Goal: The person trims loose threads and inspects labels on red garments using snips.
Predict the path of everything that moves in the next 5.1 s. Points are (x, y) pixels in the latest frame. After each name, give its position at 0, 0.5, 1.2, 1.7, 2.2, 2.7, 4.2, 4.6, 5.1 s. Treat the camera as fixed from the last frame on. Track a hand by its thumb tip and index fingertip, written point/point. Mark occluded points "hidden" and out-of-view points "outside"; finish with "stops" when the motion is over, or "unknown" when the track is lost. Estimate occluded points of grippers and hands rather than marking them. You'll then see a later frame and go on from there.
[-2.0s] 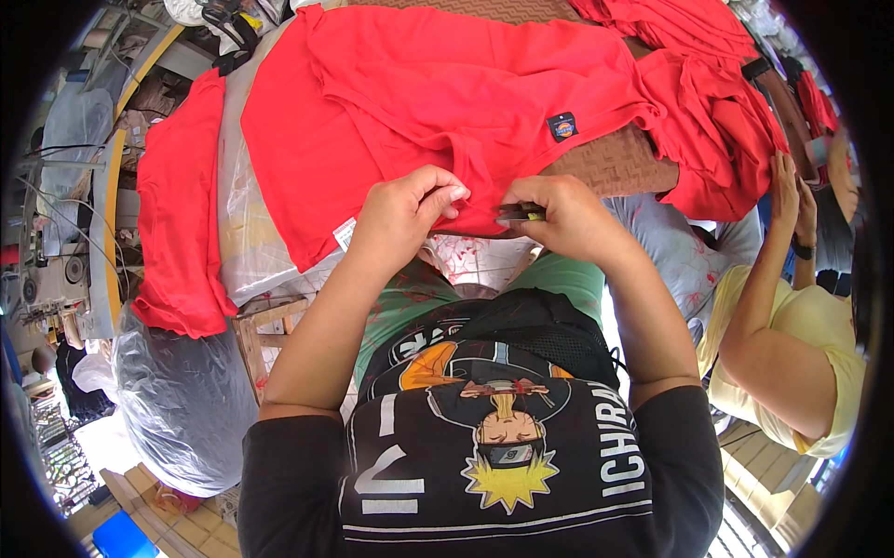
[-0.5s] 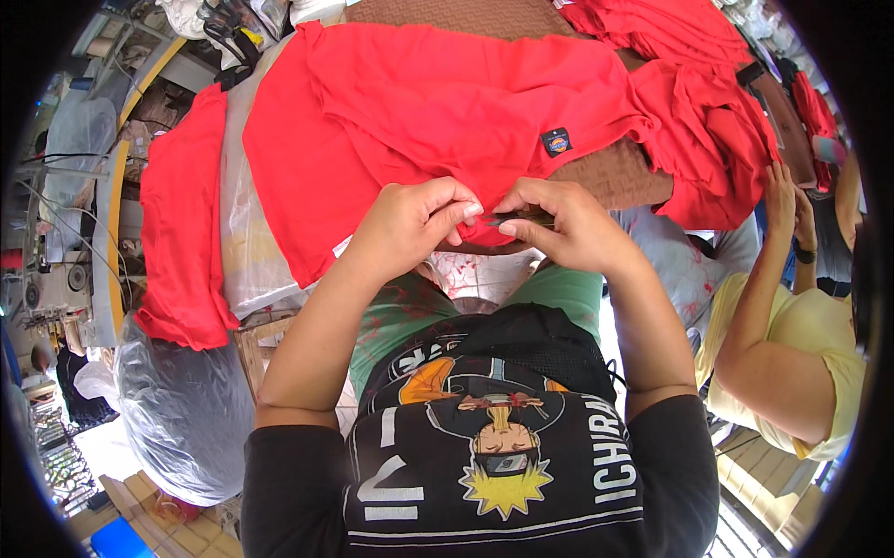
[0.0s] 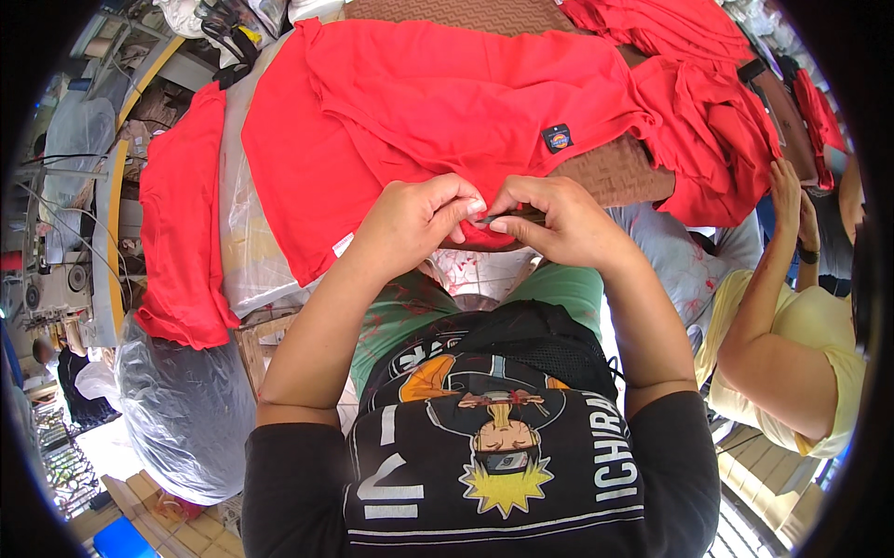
red T-shirt with logo: (436, 126) (431, 125) (431, 125) (441, 122) (440, 116) (442, 114) (446, 114) (447, 109) (419, 111)
thread snips: (508, 216) (540, 196) (548, 188) (528, 214) (544, 192) (520, 198) (602, 154) (590, 174) (556, 184)
left hand: (475, 207)/(475, 206) (438, 256)/(431, 232) (429, 259)/(413, 262) (467, 226)/(474, 200) (486, 212)/(484, 175) (488, 202)/(480, 186) (510, 224)/(512, 204) (502, 199)/(513, 185) (490, 191)/(490, 176)
right hand: (500, 231)/(502, 215) (522, 210)/(524, 191) (532, 203)/(534, 182) (533, 225)/(512, 195) (513, 200)/(512, 178) (523, 214)/(523, 185) (571, 166)/(559, 157) (535, 185)/(536, 161) (514, 182)/(509, 159)

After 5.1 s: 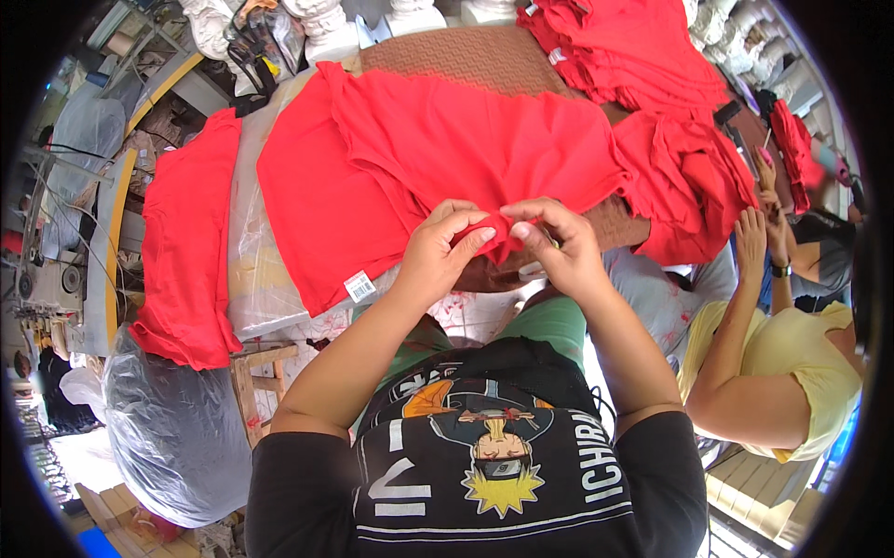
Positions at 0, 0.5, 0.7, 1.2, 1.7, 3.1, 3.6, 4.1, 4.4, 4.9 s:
thread snips: (548, 233) (541, 217) (542, 214) (538, 209) (549, 224) (528, 240) (545, 234) (538, 239) (641, 325) (638, 216)
left hand: (491, 238)/(490, 224) (491, 244)/(489, 227) (491, 247)/(490, 228) (489, 238)/(489, 224) (488, 231)/(489, 224) (488, 234)/(494, 235) (493, 239)/(501, 240) (499, 243)/(506, 245) (510, 372)/(522, 359) (442, 294)/(454, 282)
right hand: (512, 231)/(509, 210) (515, 213)/(512, 211) (516, 210)/(516, 211) (512, 207)/(512, 211) (517, 234)/(515, 230) (535, 256)/(531, 227) (544, 247)/(540, 217) (537, 252)/(535, 229) (627, 399)/(596, 361) (549, 324)/(547, 293)

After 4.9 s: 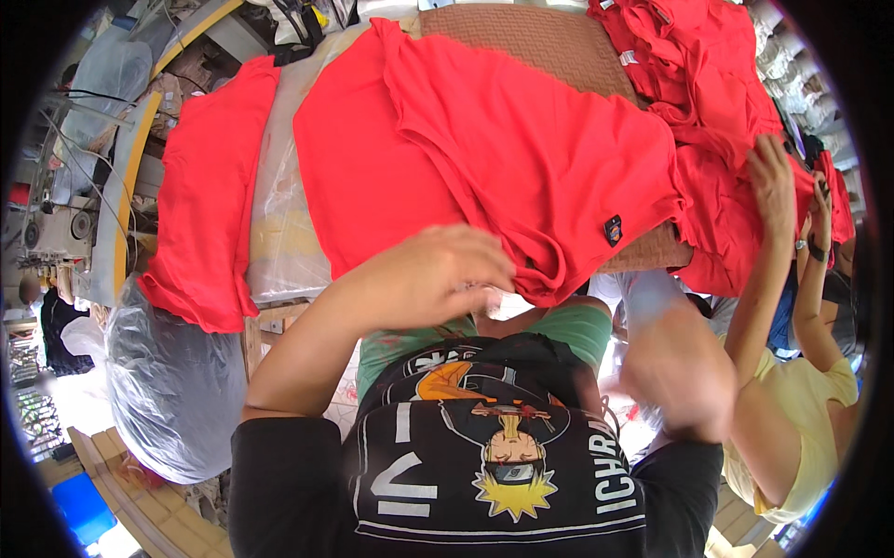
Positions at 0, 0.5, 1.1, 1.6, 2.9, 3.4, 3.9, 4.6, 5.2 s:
red T-shirt with logo: (478, 156) (499, 157) (510, 156) (502, 176) (515, 171) (511, 171) (511, 173) stops
thread snips: (705, 264) (701, 180) (647, 231) (599, 242) (601, 243) (599, 243) (572, 240) (547, 267) (581, 252)
left hand: (485, 295)/(499, 282) (419, 99)/(438, 79) (481, 174)/(492, 165) (517, 283)/(513, 271) (499, 202)/(502, 189) (492, 268)/(491, 262) (513, 267)/(514, 245) (517, 256)/(520, 250) (522, 279)/(519, 265)
right hand: (593, 350)/(597, 317) (685, 176)/(701, 168) (631, 238)/(628, 228) (585, 243)/(579, 228) (590, 240)/(584, 227) (587, 241)/(583, 227) (565, 249)/(569, 225) (549, 276)/(545, 259) (574, 263)/(580, 240)

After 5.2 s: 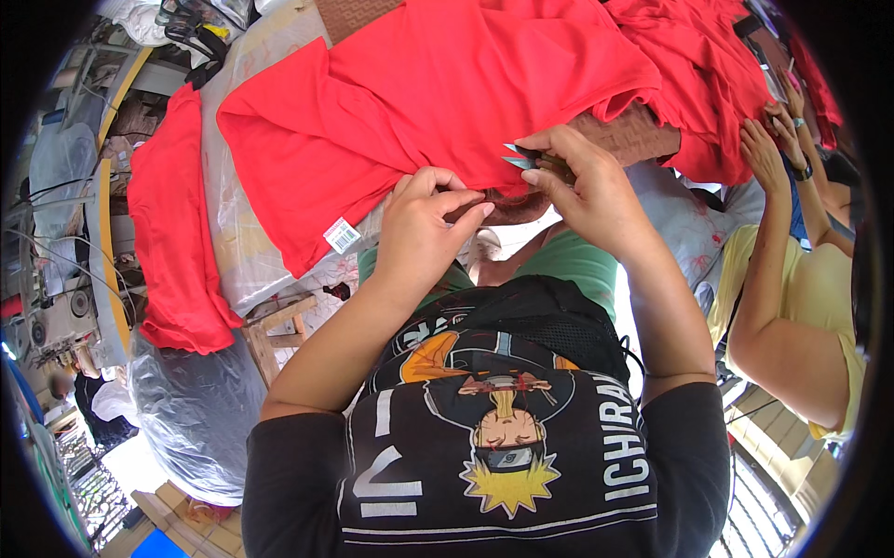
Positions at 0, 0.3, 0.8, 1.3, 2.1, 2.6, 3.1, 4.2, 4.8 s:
thread snips: (536, 160) (529, 171) (545, 159) (569, 179) (553, 185) (564, 173) (556, 165) (568, 186) (574, 140)
left hand: (482, 209)/(475, 195) (483, 204)/(475, 192) (493, 219)/(494, 214) (465, 215)/(463, 209) (493, 193)/(497, 185) (517, 222)/(525, 169) (500, 185)/(499, 197) (513, 200)/(527, 178) (515, 178)/(508, 174)
right hand: (531, 174)/(531, 147) (524, 188)/(521, 157) (519, 160)/(517, 148) (542, 184)/(545, 179) (529, 192)/(528, 185) (536, 191)/(533, 195) (536, 165)/(528, 156) (542, 204)/(537, 203) (547, 148)/(549, 141)

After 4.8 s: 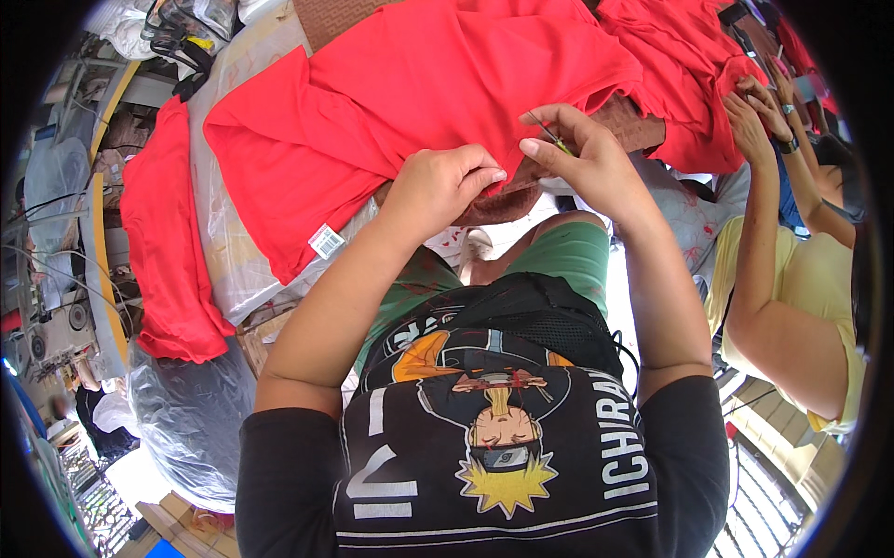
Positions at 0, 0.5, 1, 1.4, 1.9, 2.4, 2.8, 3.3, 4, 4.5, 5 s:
thread snips: (553, 135) (533, 185) (525, 190) (529, 182) (521, 184) (556, 176) (557, 171) (549, 172) (519, 187) (548, 162) (553, 165)
left hand: (496, 176)/(488, 173) (496, 171)/(486, 169) (499, 172)/(490, 169) (498, 172)/(489, 168) (499, 172)/(491, 167) (480, 224)/(479, 214) (472, 210)/(471, 192) (478, 187)/(473, 178) (487, 198)/(488, 186) (452, 283)/(466, 257) (441, 288)/(441, 253)
right hand: (526, 145)/(528, 138) (539, 197)/(535, 176) (527, 200)/(529, 181) (533, 194)/(533, 173) (524, 194)/(527, 178) (551, 185)/(551, 163) (539, 185)/(543, 157) (535, 182)/(538, 157) (518, 194)/(521, 177) (543, 175)/(547, 153) (545, 177)/(547, 155)

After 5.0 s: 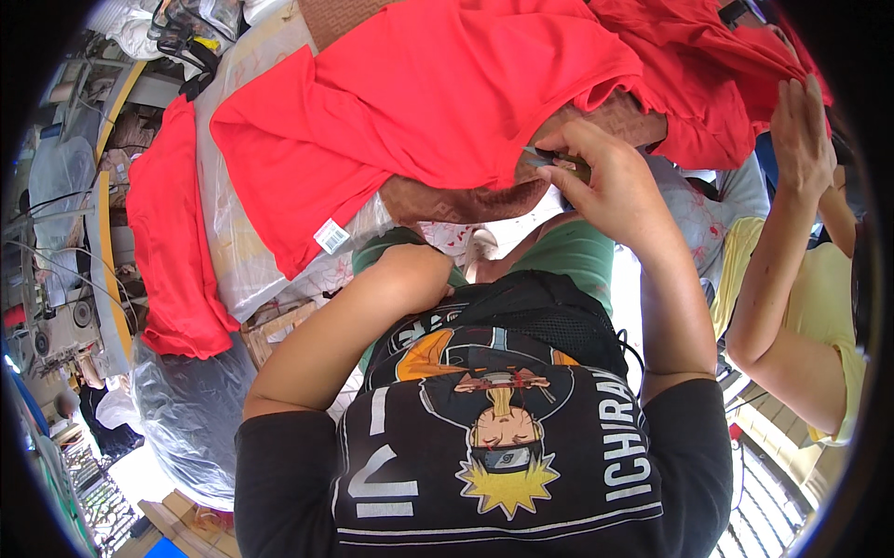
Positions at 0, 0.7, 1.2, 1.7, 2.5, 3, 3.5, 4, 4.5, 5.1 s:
thread snips: (557, 160) (533, 138) (560, 98) (543, 123) (522, 154) (556, 172) (551, 147) (528, 149) stops
left hand: (446, 284)/(446, 249) (502, 169)/(479, 138) (466, 161)/(480, 149) (473, 156)/(485, 144) (470, 160)/(488, 141) (476, 172)/(484, 159) (482, 171)/(485, 143) (468, 152)/(478, 145) (474, 159)/(481, 148) (483, 164)/(481, 145)
right hand: (549, 171)/(551, 150) (529, 148)/(520, 126) (519, 99)/(521, 92) (508, 131)/(512, 115) (530, 169)/(518, 137) (528, 182)/(507, 130) (521, 160)/(535, 117) (520, 167)/(513, 123) (516, 163)/(509, 132) (523, 168)/(513, 131)

